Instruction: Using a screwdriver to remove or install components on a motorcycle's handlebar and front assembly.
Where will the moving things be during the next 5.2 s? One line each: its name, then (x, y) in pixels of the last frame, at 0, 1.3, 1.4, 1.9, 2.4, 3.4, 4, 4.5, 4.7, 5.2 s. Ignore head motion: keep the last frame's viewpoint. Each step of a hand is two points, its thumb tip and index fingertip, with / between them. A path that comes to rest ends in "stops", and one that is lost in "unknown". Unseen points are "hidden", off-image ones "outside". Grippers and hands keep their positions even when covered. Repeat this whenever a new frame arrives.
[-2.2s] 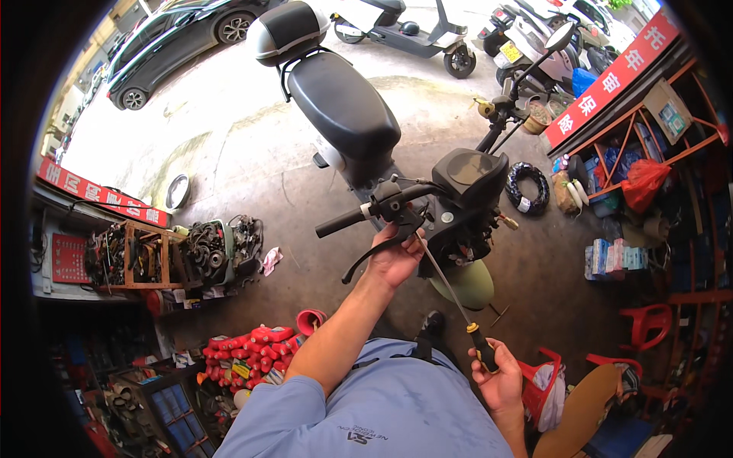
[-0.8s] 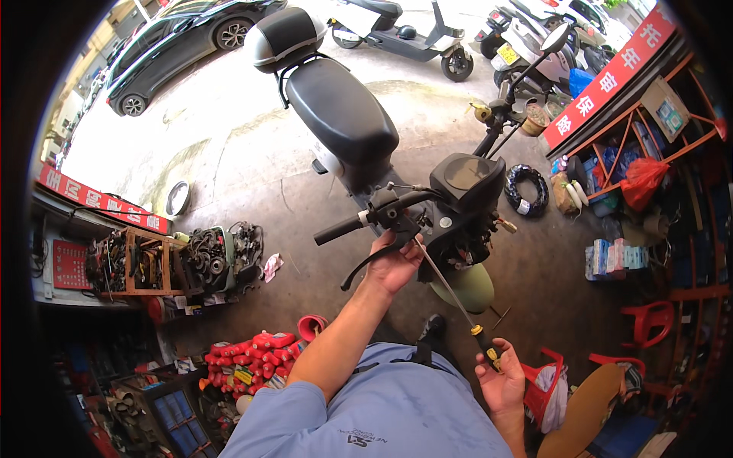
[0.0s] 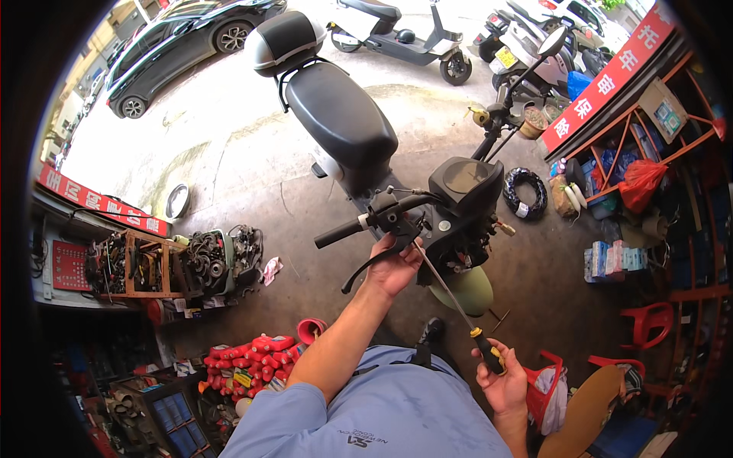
long screwdriver with black and yellow handle: (468, 322) (468, 321) (471, 322) (551, 325) (450, 266) (455, 289) (462, 299) (467, 302) (464, 303) (457, 288)
black brake lever assembly: (392, 243) (393, 244) (394, 243) (396, 245) (406, 269) (417, 291) (419, 295) (431, 304) (429, 304) (423, 292)
left hand: (392, 228)/(406, 214) (392, 228)/(405, 214) (393, 228)/(406, 215) (393, 230)/(398, 231) (397, 252)/(410, 249) (418, 281)/(430, 276) (390, 287)/(390, 300) (352, 289)/(358, 289) (339, 284)/(349, 287) (311, 240)/(320, 237)
right hand: (514, 350)/(499, 342) (500, 357)/(495, 346) (502, 358)/(502, 349) (610, 336)/(605, 327) (436, 267)/(440, 249) (432, 299)/(437, 290) (444, 304)/(452, 294) (447, 309)/(454, 298) (446, 309)/(451, 299) (438, 289)/(444, 281)

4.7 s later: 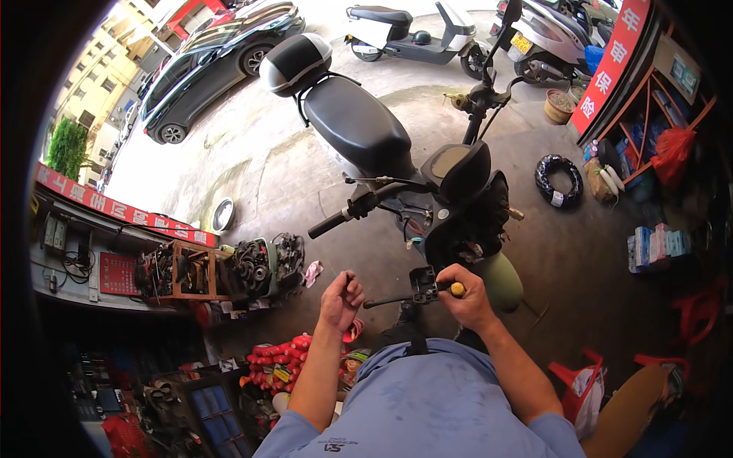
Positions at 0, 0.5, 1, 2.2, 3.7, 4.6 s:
long screwdriver with black and yellow handle: (456, 289) (448, 273) (438, 275) (451, 285) (410, 220) (413, 213)
black brake lever assembly: (419, 290) (413, 277) (406, 280) (421, 284) (385, 243) (382, 232)
black handlebar switch housing with wires: (362, 202) (362, 202) (363, 199) (355, 207) (346, 217) (351, 219)
left hand: (342, 273)/(352, 275) (303, 231)/(310, 228) (349, 177)/(355, 191) (359, 193)/(363, 212) (350, 214)/(347, 230) (355, 218)/(349, 233)
right hand: (438, 295)/(441, 284) (428, 274)/(435, 267) (420, 276)/(428, 266) (433, 283)/(443, 276) (390, 219)/(396, 223) (393, 208)/(398, 216)

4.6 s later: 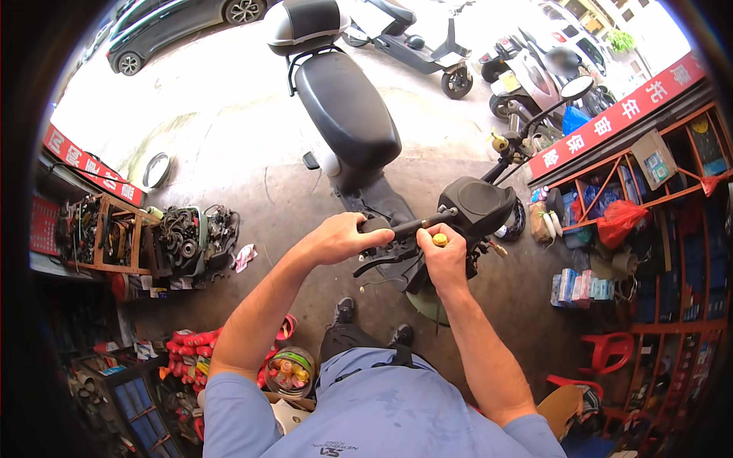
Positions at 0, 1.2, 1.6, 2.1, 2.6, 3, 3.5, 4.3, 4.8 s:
long screwdriver with black and yellow handle: (440, 240) (432, 251) (433, 250) (443, 279) (435, 312) (439, 332) (456, 364) (468, 385) (444, 366)
black brake lever assembly: (401, 252) (393, 254) (393, 253) (409, 278) (408, 309) (414, 324) (433, 348) (451, 374) (426, 363)
black handlebar switch housing with wires: (373, 231) (374, 231) (373, 231) (335, 245) (326, 301) (363, 310) (398, 317) (447, 360) (440, 346)
left hand: (392, 237)/(361, 245) (382, 234)/(355, 242) (383, 232)/(356, 242) (343, 238)/(327, 253) (315, 282)/(325, 297) (354, 289)/(361, 305) (388, 298)/(388, 318) (429, 357)/(406, 353) (429, 352)/(414, 349)
right hand: (420, 230)/(422, 239) (413, 244)/(414, 246) (416, 243)/(417, 238) (427, 272)/(429, 269) (422, 307)/(423, 308) (427, 327)/(431, 328) (446, 356)/(447, 358) (465, 380)/(464, 382) (441, 363)/(441, 364)

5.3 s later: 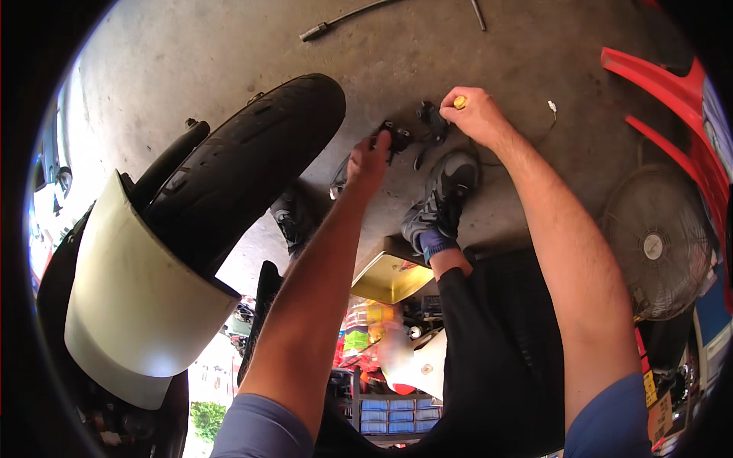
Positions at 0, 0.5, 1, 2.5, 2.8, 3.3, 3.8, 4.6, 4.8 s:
long screwdriver with black and yellow handle: (460, 103) (477, 158) (488, 162) hidden hidden hidden hidden hidden hidden
black handlebar switch housing with wires: (393, 137) (388, 122) stops
left hand: (386, 139)/(373, 141) (382, 257)/(381, 247) (389, 284)/(384, 269) (277, 406)/(277, 393) (266, 393)/(266, 383) (238, 395)/(238, 387) (225, 406)/(224, 400) (312, 389)/(312, 386) (300, 382)/(300, 379)
right hand: (444, 109)/(446, 105) (463, 154)/(467, 152) (491, 181)/(511, 170) (276, 453)/(261, 421) (192, 403)/(182, 380) (190, 369)/(192, 355) (184, 364)/(186, 354) (211, 400)/(211, 393) (214, 400)/(214, 395)

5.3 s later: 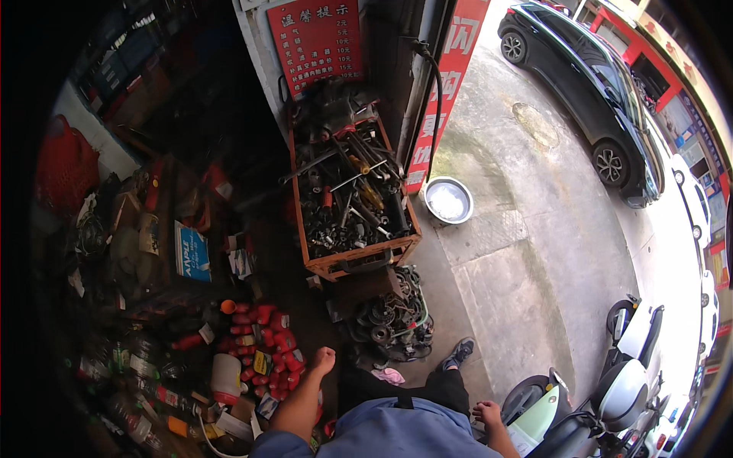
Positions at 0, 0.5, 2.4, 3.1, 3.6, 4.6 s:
grey work glove with red cuff: hidden hidden (491, 224) (519, 355) (504, 435) outside
grey work glove with red cuff: hidden hidden (483, 216) (505, 329) (486, 393) outside
left hand: (332, 352)/(332, 352) (412, 320)/(409, 315) (492, 227)/(481, 228) (528, 358)/(518, 368) (515, 426)/(502, 437) outside
right hand: (477, 404)/(475, 402) (530, 352)/(527, 350) (473, 222)/(472, 222) (502, 333)/(498, 332) (487, 394)/(479, 397) outside

